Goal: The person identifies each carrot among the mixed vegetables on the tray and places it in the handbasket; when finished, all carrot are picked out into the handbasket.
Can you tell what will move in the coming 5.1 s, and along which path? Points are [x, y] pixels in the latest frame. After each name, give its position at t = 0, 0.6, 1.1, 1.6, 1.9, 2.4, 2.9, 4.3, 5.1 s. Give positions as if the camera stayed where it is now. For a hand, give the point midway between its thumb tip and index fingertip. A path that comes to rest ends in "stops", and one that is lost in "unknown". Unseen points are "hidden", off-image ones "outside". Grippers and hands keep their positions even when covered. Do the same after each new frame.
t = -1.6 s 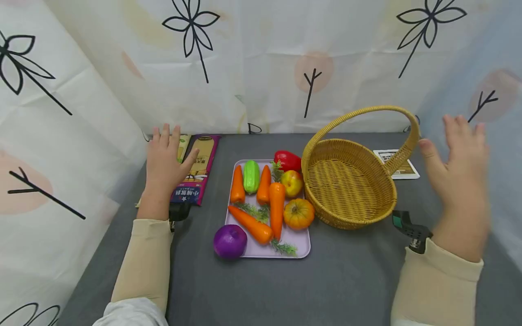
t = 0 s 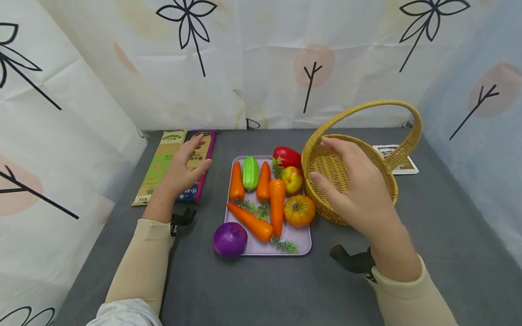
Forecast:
orange carrot: [237, 183] [237, 183] [237, 183] [237, 183] [237, 183] [237, 177] [238, 161] [327, 111] [403, 127]
left hand: [205, 148] [213, 153] [222, 163] [222, 169] [222, 169] [222, 171] [225, 173] [230, 180] unknown
right hand: [318, 160] [274, 170] [251, 175] [236, 184] [236, 194] [239, 188] [248, 163] [360, 129] [447, 148]

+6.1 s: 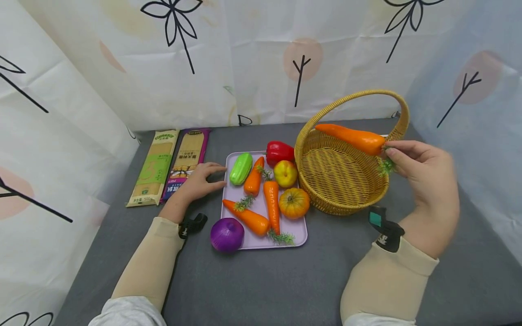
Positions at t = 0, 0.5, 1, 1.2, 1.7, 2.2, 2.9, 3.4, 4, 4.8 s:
orange carrot: [354, 138] [334, 149] [323, 163] [321, 168] [315, 181] stops
right hand: [387, 147] [359, 154] [341, 166] [337, 173] [337, 172] [342, 156] [315, 164] [280, 181] [257, 202] [250, 225]

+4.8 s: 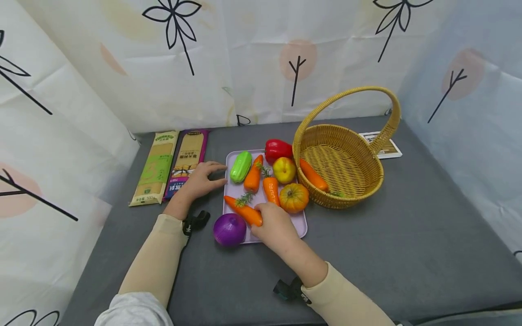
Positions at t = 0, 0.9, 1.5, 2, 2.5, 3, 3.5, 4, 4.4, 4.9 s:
orange carrot: [246, 212] [251, 197] [271, 179] [302, 165] [331, 155] [342, 154] [331, 150] [321, 159] [320, 166] [317, 167]
right hand: [252, 220] [254, 205] [280, 190] [311, 176] [341, 167] [349, 163] [338, 157] [328, 162] [326, 168] [328, 161]

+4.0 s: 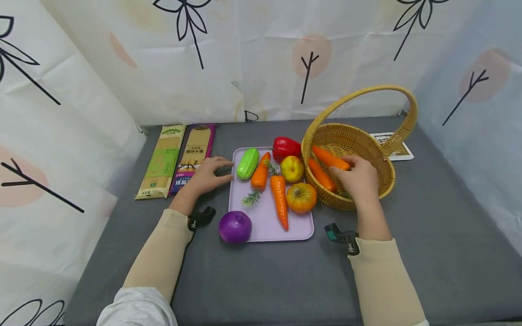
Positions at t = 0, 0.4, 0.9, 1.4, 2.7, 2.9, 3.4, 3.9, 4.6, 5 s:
orange carrot: [280, 200] [280, 200] [280, 200] [280, 200] [280, 200] [280, 200] [280, 200] [276, 201] [267, 193] [269, 178]
right hand: [338, 162] [335, 169] [338, 161] [358, 133] [276, 166] [274, 172] [272, 184] [275, 188] [267, 190] [269, 176]

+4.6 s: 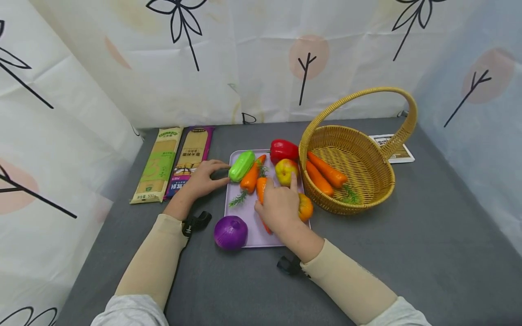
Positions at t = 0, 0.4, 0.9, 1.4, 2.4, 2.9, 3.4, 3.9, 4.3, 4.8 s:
orange carrot: [263, 197] [264, 182] [277, 163] [322, 148] [396, 139] [397, 138] [371, 139] [347, 148] [339, 156] [337, 165]
right hand: [263, 194] [265, 180] [278, 163] [324, 147] [402, 139] [404, 136] [376, 138] [351, 148] [343, 158] [342, 168]

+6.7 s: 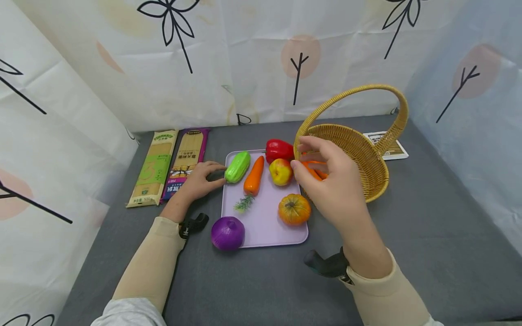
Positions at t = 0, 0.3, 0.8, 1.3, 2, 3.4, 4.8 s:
orange carrot: [254, 177] [254, 177] [254, 177] [254, 177] [255, 172] [251, 136] [422, 102]
right hand: [294, 153] [258, 170] [242, 179] [244, 184] [257, 184] [278, 149] [471, 125]

